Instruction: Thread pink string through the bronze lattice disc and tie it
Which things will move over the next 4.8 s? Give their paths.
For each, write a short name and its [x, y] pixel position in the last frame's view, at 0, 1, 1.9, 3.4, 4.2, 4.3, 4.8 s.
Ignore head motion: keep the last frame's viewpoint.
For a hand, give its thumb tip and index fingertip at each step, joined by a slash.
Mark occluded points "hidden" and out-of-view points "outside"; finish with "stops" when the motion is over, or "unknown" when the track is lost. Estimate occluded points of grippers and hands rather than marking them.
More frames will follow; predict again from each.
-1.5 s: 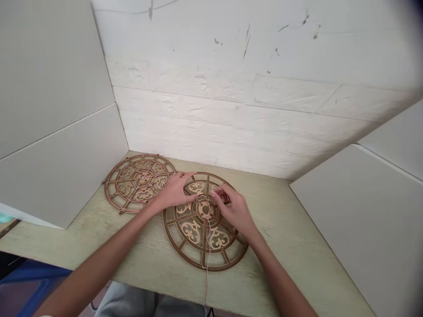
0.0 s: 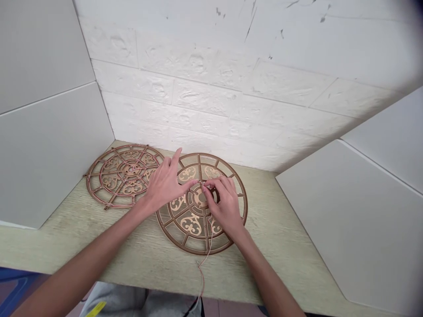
bronze lattice disc: [202, 200] [196, 214] [201, 209] stops
pink string: [211, 233] [212, 240] [219, 235] [221, 232] [223, 239] [220, 237] [212, 217]
left hand: [195, 179]/[180, 148] [185, 180]/[175, 177] [183, 178]/[183, 171] [204, 186]/[202, 186] [205, 193]/[199, 194] [204, 190]/[198, 190] [196, 175]/[192, 174]
right hand: [205, 187]/[204, 188] [196, 193]/[193, 194] [199, 191]/[202, 187] [202, 190]/[201, 175] [195, 198]/[197, 177] [196, 206]/[204, 176] [218, 206]/[215, 202]

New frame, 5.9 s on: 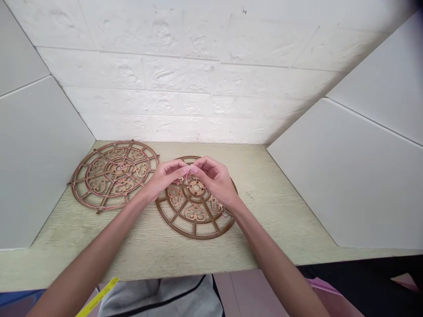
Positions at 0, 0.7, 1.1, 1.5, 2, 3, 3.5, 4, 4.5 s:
left hand: [192, 169]/[189, 176] [192, 170]/[190, 173] [186, 163]/[186, 167] [188, 163]/[188, 167] [188, 162]/[188, 165] [190, 164]/[191, 164] [191, 166]/[192, 166] [191, 167]/[194, 166] [192, 168]/[196, 163]

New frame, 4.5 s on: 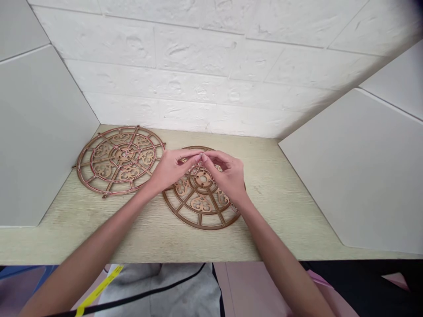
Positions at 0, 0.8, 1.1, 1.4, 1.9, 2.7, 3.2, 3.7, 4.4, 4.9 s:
pink string: [200, 161] [194, 166] [194, 167] [193, 167] [196, 165] stops
left hand: [202, 158]/[206, 153] [197, 157]/[193, 163] [198, 154]/[191, 163] [198, 157]/[190, 165] [197, 158]/[191, 165] [196, 159]/[193, 161] [196, 158]/[195, 161] [198, 155]/[193, 163] stops
right hand: [202, 158]/[198, 158] [200, 159]/[198, 162] [200, 159]/[199, 161] [199, 160]/[197, 164] [198, 160]/[197, 164] [196, 166]/[196, 165] [200, 164]/[196, 164] [199, 161]/[196, 165] stops

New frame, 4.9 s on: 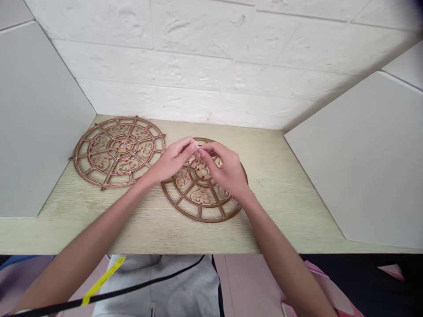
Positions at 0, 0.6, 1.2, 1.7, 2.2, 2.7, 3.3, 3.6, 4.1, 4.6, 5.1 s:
left hand: [201, 143]/[193, 156] [203, 152]/[199, 155] [199, 151]/[198, 155] [202, 149]/[200, 155] [204, 148]/[199, 155] [205, 147]/[200, 155] [204, 148]/[204, 150] [204, 149]/[201, 150] [199, 149]/[203, 149] [199, 144]/[200, 146] [197, 142]/[192, 152]
right hand: [201, 152]/[198, 156] [202, 149]/[200, 152] [201, 148]/[200, 152] [203, 148]/[201, 152] [204, 147]/[202, 151] [205, 148]/[201, 150] [208, 145]/[204, 148] [205, 147]/[200, 149] [205, 149]/[201, 150] [204, 151]/[199, 151] [202, 152]/[198, 153]

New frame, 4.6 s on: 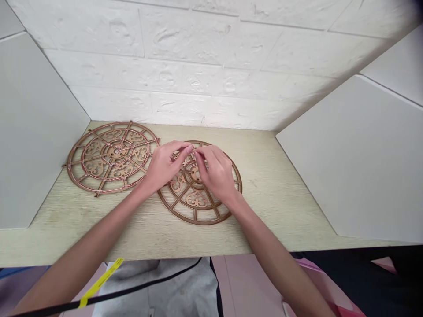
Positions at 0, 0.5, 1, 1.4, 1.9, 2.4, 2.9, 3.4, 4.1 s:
left hand: [192, 148]/[193, 150] [189, 147]/[185, 156] [191, 146]/[185, 159] [192, 146]/[185, 159] [192, 146]/[185, 158] [193, 156]/[199, 149] [192, 157]/[199, 150] [186, 158]/[193, 154] [190, 156]/[192, 157]

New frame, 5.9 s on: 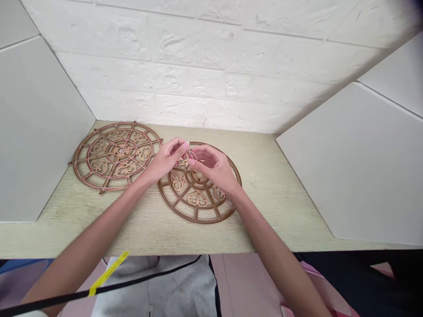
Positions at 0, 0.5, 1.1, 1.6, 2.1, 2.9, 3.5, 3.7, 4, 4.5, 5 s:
pink string: [191, 156] [190, 157] [191, 157] [188, 150] [188, 155] [198, 157] stops
left hand: [193, 144]/[187, 152] [190, 143]/[186, 151] [190, 143]/[187, 150] [182, 136]/[181, 141] [181, 139]/[182, 147] [197, 155]/[195, 155] [196, 153]/[192, 156] [196, 154]/[194, 159] [196, 152]/[193, 155] [197, 152]/[194, 153] [196, 152]/[193, 151]
right hand: [188, 162]/[190, 155] [192, 156]/[193, 157] [209, 145]/[200, 142] [193, 158]/[190, 152] [202, 148]/[200, 155] [201, 150]/[200, 154] [199, 149]/[199, 154] [198, 150]/[198, 153] [198, 150]/[197, 153] [201, 149]/[199, 153] [197, 151]/[201, 159]

